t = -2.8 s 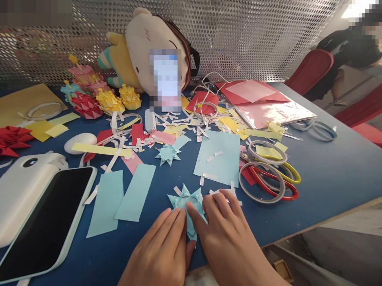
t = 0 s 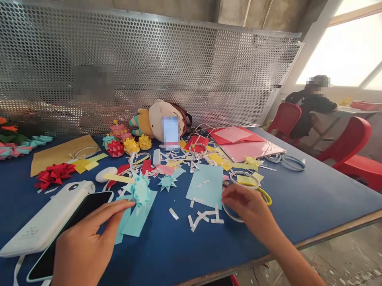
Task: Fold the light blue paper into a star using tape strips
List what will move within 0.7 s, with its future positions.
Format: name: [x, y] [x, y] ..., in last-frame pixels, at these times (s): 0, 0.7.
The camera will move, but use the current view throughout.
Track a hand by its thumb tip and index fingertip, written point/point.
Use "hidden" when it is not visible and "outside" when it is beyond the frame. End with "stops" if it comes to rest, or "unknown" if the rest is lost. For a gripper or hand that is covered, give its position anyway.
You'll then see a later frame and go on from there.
left hand: [119, 207]/[130, 206] [160, 188]/[165, 177]
right hand: [218, 194]/[222, 198] [223, 156]/[225, 152]

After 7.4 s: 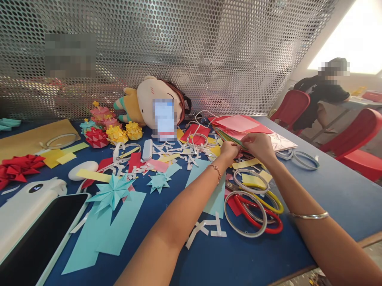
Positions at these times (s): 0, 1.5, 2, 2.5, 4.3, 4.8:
large yellow paper sheet: hidden hidden hidden hidden [224, 130] [224, 103]
plastic pack of colored paper: [264, 141] [266, 142] [266, 142] hidden [268, 145] [248, 159]
left hand: [244, 141]/[240, 142] [237, 137]/[234, 139] unknown

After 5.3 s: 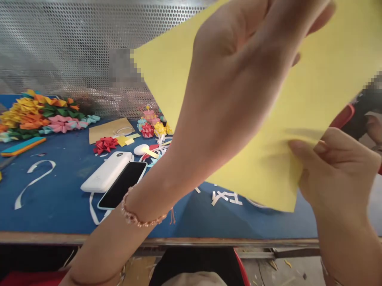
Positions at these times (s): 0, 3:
large yellow paper sheet: [269, 111] [244, 190]
right hand: [288, 141]/[291, 134] [265, 180]/[266, 166]

